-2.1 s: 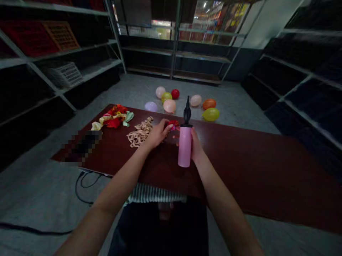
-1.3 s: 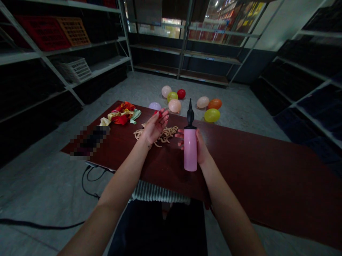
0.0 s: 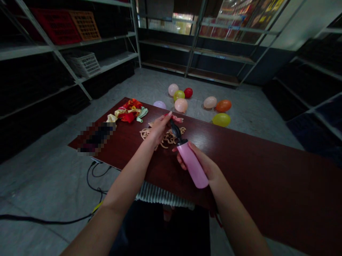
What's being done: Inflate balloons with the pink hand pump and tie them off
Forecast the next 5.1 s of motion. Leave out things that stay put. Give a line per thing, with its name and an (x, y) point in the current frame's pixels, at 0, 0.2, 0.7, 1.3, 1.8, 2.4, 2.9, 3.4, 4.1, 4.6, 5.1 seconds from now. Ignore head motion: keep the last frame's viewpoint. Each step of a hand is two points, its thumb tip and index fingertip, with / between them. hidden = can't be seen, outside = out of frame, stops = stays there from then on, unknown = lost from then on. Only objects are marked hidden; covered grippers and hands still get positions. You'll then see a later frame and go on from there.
pink hand pump: (190, 160) (190, 160) (190, 158) (180, 154) (159, 147) (189, 142) (198, 144) (193, 149) (181, 145) (189, 144) (190, 143)
red balloon with blue print: (165, 115) (164, 115) (170, 116) (175, 110) (216, 128) (235, 139) (240, 134) (278, 135) (273, 139) (249, 133) (254, 126)
left hand: (173, 111)/(175, 118) (172, 112)/(174, 117) (178, 115)/(181, 120) (182, 112)/(184, 120) (208, 134)/(205, 135) (183, 150)/(183, 131) (195, 151)/(197, 138) (190, 155)/(192, 143) (178, 150)/(179, 138) (186, 150)/(188, 137) (188, 150)/(188, 137)
right hand: (188, 141)/(174, 150) (188, 141)/(174, 150) (189, 138)/(175, 147) (195, 131)/(181, 139) (206, 123)/(201, 129) (230, 132)/(226, 136) (236, 127)/(231, 132) (259, 129)/(253, 134) (256, 128)/(255, 137) (235, 122)/(227, 130) (235, 121)/(226, 135)

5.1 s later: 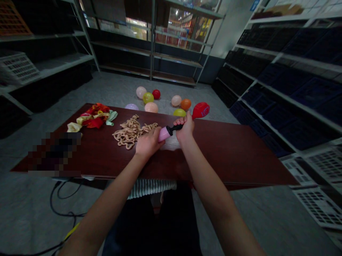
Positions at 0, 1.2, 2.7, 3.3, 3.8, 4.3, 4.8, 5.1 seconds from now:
pink hand pump: (162, 134) (165, 129) (152, 123) (172, 124) (165, 126) (151, 121) (167, 124) (166, 124)
red balloon with blue print: (201, 110) (223, 112) (236, 129) (232, 116) (228, 121) (229, 124) (216, 118) (217, 117)
left hand: (162, 140)/(160, 130) (162, 135)/(160, 127) (148, 131)/(145, 119) (169, 133)/(165, 120) (163, 134)/(160, 123) (148, 129)/(146, 116) (163, 131)/(161, 120) (164, 131)/(161, 122)
right hand: (190, 109)/(186, 121) (211, 107)/(209, 117) (222, 117)/(222, 125) (217, 106)/(209, 118) (216, 112)/(211, 120) (217, 116)/(216, 122) (201, 111)/(201, 119) (200, 110)/(199, 117)

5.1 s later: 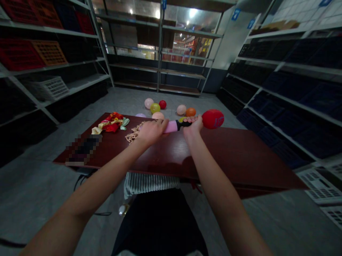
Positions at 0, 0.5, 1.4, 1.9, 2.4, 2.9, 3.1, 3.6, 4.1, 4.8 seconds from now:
pink hand pump: (169, 127) (163, 131) (158, 124) (168, 125) (160, 129) (152, 123) (159, 122) (169, 124) (164, 127) (150, 123)
red balloon with blue print: (213, 119) (223, 127) (228, 128) (218, 123) (214, 130) (222, 129) (218, 127) (211, 131) (209, 128) (217, 133)
left hand: (168, 132)/(165, 125) (161, 136)/(158, 128) (136, 115)/(140, 114) (150, 117)/(153, 122) (141, 122)/(145, 126) (128, 111)/(135, 118) (138, 110)/(144, 117) (164, 125)/(160, 119) (162, 132)/(160, 122) (148, 127)/(147, 118)
right hand: (198, 114)/(197, 121) (207, 120)/(210, 125) (212, 120)/(213, 125) (202, 116)/(201, 122) (200, 122)/(201, 127) (206, 121)/(209, 125) (204, 120)/(206, 124) (197, 122)/(199, 125) (196, 122)/(197, 125) (202, 124)/(204, 128)

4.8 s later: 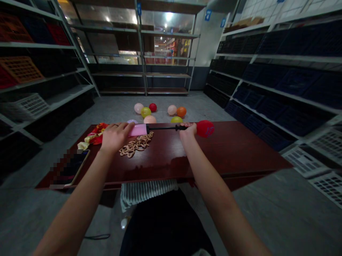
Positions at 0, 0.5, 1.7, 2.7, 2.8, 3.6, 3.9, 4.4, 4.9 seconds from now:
pink hand pump: (138, 129) (153, 133) (141, 130) (157, 137) (153, 138) (157, 130) (163, 131) (153, 136) (147, 127)
red balloon with blue print: (205, 129) (197, 123) (207, 125) (204, 124) (206, 125) (205, 131) (203, 128) (212, 130) (211, 132)
left hand: (137, 133)/(134, 124) (153, 137)/(150, 126) (140, 136)/(137, 125) (159, 143)/(150, 135) (154, 142)/(146, 137) (152, 124)/(145, 128) (159, 124)/(152, 129) (148, 131)/(142, 135) (140, 121)/(134, 125)
right hand: (190, 122)/(193, 126) (181, 119)/(182, 124) (192, 120)/(196, 123) (187, 121)/(189, 125) (190, 123)/(193, 126) (189, 124)/(193, 128) (186, 122)/(189, 125) (194, 125)/(198, 128) (195, 124)/(199, 128)

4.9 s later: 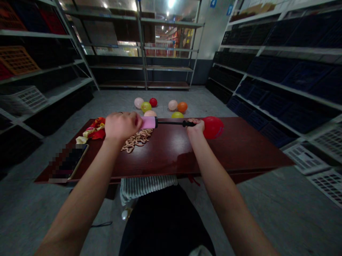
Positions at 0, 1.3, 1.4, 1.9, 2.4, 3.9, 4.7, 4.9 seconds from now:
pink hand pump: (146, 122) (148, 131) (147, 128) (157, 125) (162, 130) (162, 132) (147, 137) (145, 131)
red balloon with blue print: (213, 128) (219, 126) (220, 126) (212, 127) (211, 122) (205, 129) (219, 128) (217, 129)
left hand: (138, 116)/(133, 120) (143, 126)/(138, 130) (141, 122)/(135, 127) (150, 117)/(143, 121) (156, 124)/(150, 130) (156, 125)/(150, 130) (140, 132)/(136, 137) (136, 125)/(132, 131)
right hand: (196, 120)/(200, 124) (200, 120)/(204, 124) (200, 120)/(203, 124) (192, 119)/(196, 124) (191, 117)/(192, 122) (187, 121)/(189, 126) (198, 122)/(202, 126) (197, 122)/(200, 126)

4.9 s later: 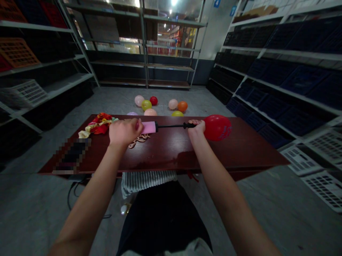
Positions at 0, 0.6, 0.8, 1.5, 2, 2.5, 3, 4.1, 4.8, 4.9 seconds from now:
pink hand pump: (147, 127) (163, 124) (163, 128) (152, 135) (169, 123) (166, 127) (150, 135) (167, 127) (154, 127) (153, 126)
red balloon with blue print: (217, 128) (207, 123) (208, 122) (223, 128) (218, 133) (217, 117) (224, 122) (226, 114) (234, 122) (232, 123)
left hand: (139, 121)/(135, 127) (155, 118)/(150, 122) (157, 121)/(151, 127) (146, 129)/(142, 134) (164, 116)/(158, 119) (160, 121)/(155, 127) (144, 130)/(140, 135) (160, 119)/(156, 127) (147, 121)/(142, 127) (145, 119)/(141, 125)
right hand: (198, 120)/(201, 125) (189, 116)/(191, 121) (188, 117)/(190, 122) (202, 122)/(205, 126) (201, 123)/(204, 128) (194, 113)/(195, 119) (201, 117)/(203, 122) (199, 110)/(197, 118) (211, 115)/(212, 120) (210, 115)/(211, 120)

